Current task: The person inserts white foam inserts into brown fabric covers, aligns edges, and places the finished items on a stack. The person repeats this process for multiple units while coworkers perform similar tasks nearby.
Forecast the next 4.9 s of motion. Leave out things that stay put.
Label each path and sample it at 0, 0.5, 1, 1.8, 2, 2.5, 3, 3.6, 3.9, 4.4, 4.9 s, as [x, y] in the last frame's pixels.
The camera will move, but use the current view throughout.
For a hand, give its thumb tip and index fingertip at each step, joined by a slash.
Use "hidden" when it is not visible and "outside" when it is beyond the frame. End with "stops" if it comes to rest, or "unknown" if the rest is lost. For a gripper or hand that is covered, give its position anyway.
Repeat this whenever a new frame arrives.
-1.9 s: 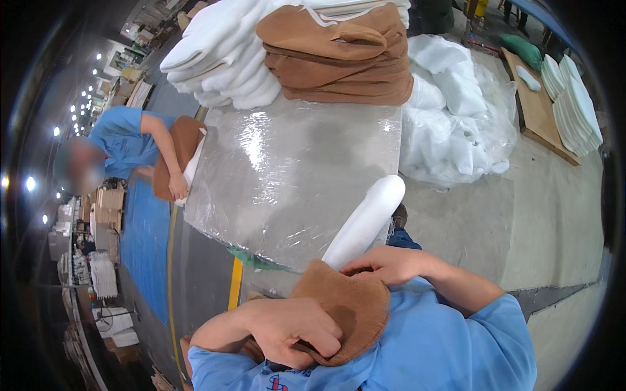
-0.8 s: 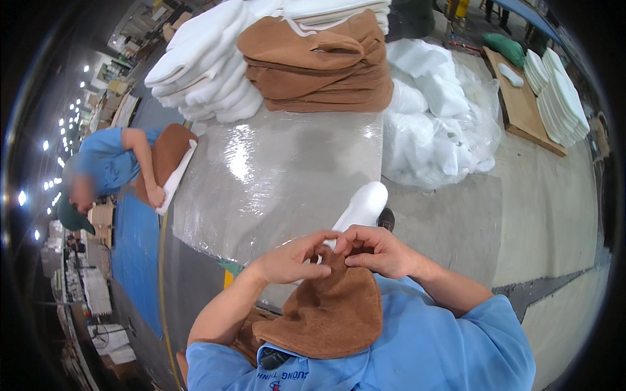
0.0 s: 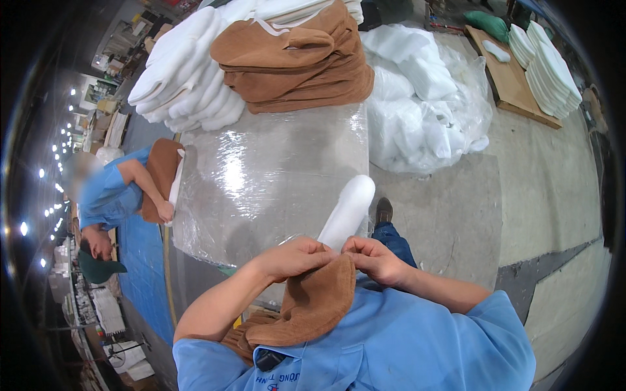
brown fabric cover: [315, 303] [303, 292] [303, 280] [300, 261] [302, 256] [319, 243] [289, 280] [286, 278] [283, 267] [294, 264] [290, 264]
white foam insert: [346, 215] [346, 215] [346, 215] [346, 215] [353, 198] [364, 177] [362, 176] [358, 173] [357, 173] [371, 192] [329, 256]
left hand: [335, 259]/[332, 269] [338, 269]/[336, 270] [341, 244]/[341, 252] [333, 245]/[331, 237] [337, 221]/[333, 207] [351, 223]/[355, 210] [255, 299]/[283, 293] [323, 307]/[307, 294] [321, 286]/[306, 276] [317, 285]/[298, 278] [315, 302]/[277, 293]
right hand: [344, 256]/[341, 260] [347, 265]/[340, 262] [360, 245]/[347, 246] [356, 239]/[354, 241] [360, 231]/[361, 229] [371, 207]/[363, 201] [334, 179]/[319, 147] [257, 272]/[267, 253] [251, 246]/[253, 234] [316, 269]/[307, 243] [280, 235]/[274, 238]

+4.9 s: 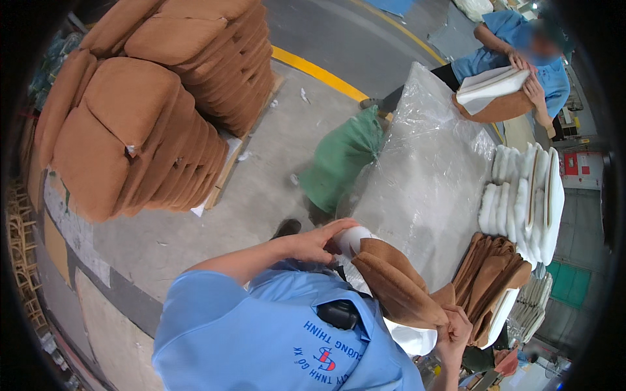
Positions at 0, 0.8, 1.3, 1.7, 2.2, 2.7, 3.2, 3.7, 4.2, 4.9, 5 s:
brown fabric cover: [401, 285] [395, 279] [389, 286] [381, 294] [381, 277] [386, 273] [383, 266] [397, 275] [385, 276] [393, 273] [392, 272]
white foam insert: [377, 298] [399, 329] [354, 236] [351, 241] [341, 223] [340, 224] [400, 326] [351, 265] [352, 234] [349, 263] [349, 263]
left hand: [335, 264]/[359, 222] [348, 270]/[365, 232] [353, 251]/[364, 231] [349, 257]/[362, 238] [347, 258]/[361, 236] [350, 257]/[363, 231] [351, 251]/[361, 230] [354, 253]/[365, 233] [355, 240]/[367, 229] [364, 224]/[363, 226] [364, 223]/[364, 227]
right hand: [439, 320]/[440, 313] [447, 304]/[448, 298] [443, 324]/[429, 326] [385, 245]/[381, 245] [371, 223]/[367, 224] [358, 226]/[357, 226] [417, 295]/[428, 274] [425, 293]/[433, 286] [405, 319]/[398, 306] [428, 297]/[432, 292] [429, 295]/[433, 290]

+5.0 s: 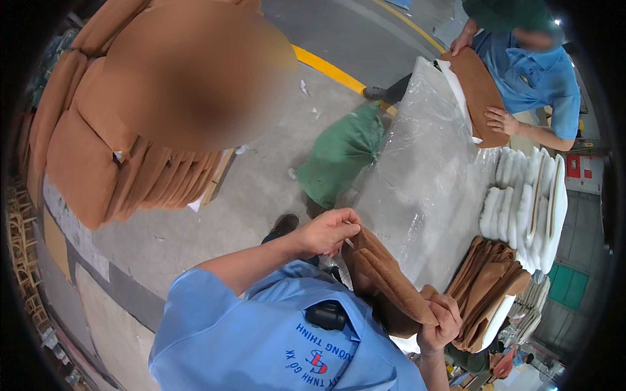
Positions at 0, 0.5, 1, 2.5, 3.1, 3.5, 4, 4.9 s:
brown fabric cover: [386, 282] [390, 282] [387, 279] [372, 276] [395, 285] [365, 292] [393, 344] [364, 348]
left hand: [359, 228]/[359, 231] [355, 243]/[365, 245] [358, 238]/[361, 238] [326, 238]/[347, 224] [327, 230]/[340, 222] [324, 228]/[330, 222] [395, 337]/[410, 329] [360, 376]/[359, 375]
right hand: [422, 307]/[427, 303] [427, 305]/[430, 301] [422, 311]/[427, 306] [421, 310]/[431, 287] [433, 348]/[437, 350] [400, 353]/[407, 351] [390, 360]/[401, 352] [368, 336]/[364, 327]

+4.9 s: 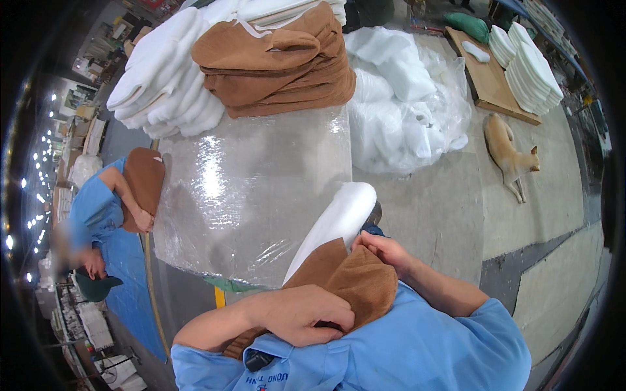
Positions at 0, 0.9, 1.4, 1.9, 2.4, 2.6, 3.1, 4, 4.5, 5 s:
brown fabric cover: [347, 285] [329, 299] [327, 302] [331, 306] [333, 296] [337, 295] [335, 297] [327, 287] [320, 275] [313, 254]
white foam insert: [333, 227] [333, 227] [333, 227] [333, 227] [333, 227] [333, 227] [333, 227] [333, 227] [333, 227] [341, 202]
left hand: [339, 338]/[343, 333] [324, 272]/[319, 263] [337, 266]/[334, 263] [333, 274]/[335, 268] [328, 257]/[332, 249] [332, 259]/[335, 251] [327, 264]/[332, 256] [339, 264]/[339, 263] [342, 252]/[344, 245] [340, 225]/[335, 209]
right hand: [366, 232]/[351, 251] [349, 265]/[337, 268] [344, 273]/[352, 262] [349, 276]/[330, 266] [356, 254]/[353, 252] [349, 258]/[345, 254] [345, 267]/[339, 262] [357, 248]/[357, 250] [357, 246]/[357, 245] [362, 225]/[361, 221]

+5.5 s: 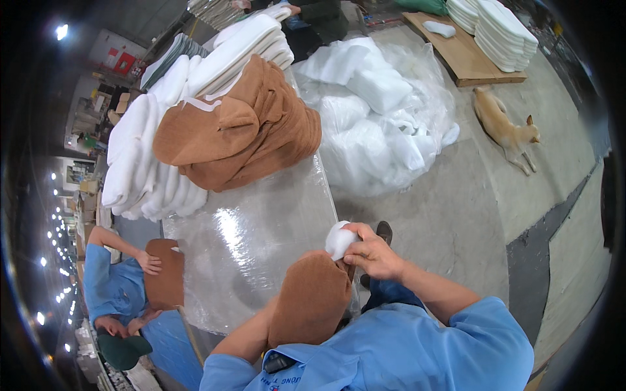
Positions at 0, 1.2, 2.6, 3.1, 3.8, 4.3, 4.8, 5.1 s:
brown fabric cover: [310, 298] [271, 304] [263, 328] [264, 327] [251, 340] [245, 359] [257, 381] [266, 373]
white foam insert: [339, 239] [323, 290] [316, 303] [319, 310] [313, 323] [303, 357] stops
left hand: [330, 256]/[339, 254] [272, 353]/[273, 340] [307, 337]/[285, 332] [313, 339]/[294, 334] [317, 347]/[290, 345] [269, 371]/[266, 359] outside/[259, 375] outside/[267, 377]
right hand: [346, 262]/[343, 259] [286, 221]/[296, 226] [234, 337]/[229, 331] [240, 323]/[226, 310] [226, 338]/[214, 322] [209, 355]/[210, 335] outside/[267, 376] [265, 366]/[260, 360]

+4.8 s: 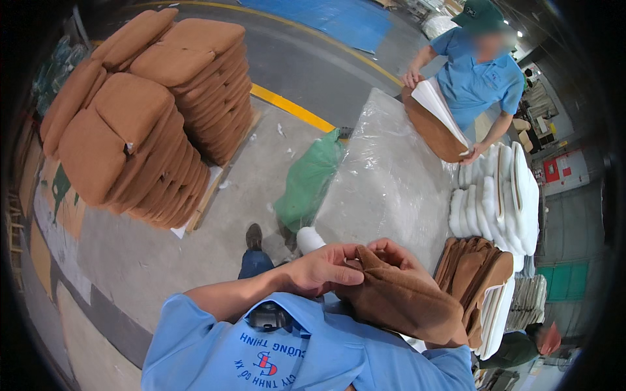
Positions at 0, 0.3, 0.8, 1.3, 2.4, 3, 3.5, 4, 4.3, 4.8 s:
brown fabric cover: [403, 295] [397, 303] [385, 275] [389, 275] [415, 301] [399, 328] [405, 306] [388, 281] [419, 306] [479, 315]
left hand: [363, 275]/[380, 260] [354, 288]/[377, 273] [364, 264]/[383, 260] [385, 288]/[401, 284] [385, 256]/[396, 265] [333, 322]/[347, 325] [342, 276]/[357, 279] [323, 252]/[342, 257] [368, 308]/[387, 292] [477, 313]/[484, 306]
right hand: [387, 262]/[369, 260] [382, 273]/[387, 268] [427, 276]/[425, 262] [427, 249]/[425, 249] [376, 252]/[359, 253] [387, 288]/[380, 293] [394, 290]/[391, 291] [364, 260]/[364, 259] [405, 251]/[406, 249] [555, 281]/[539, 260]

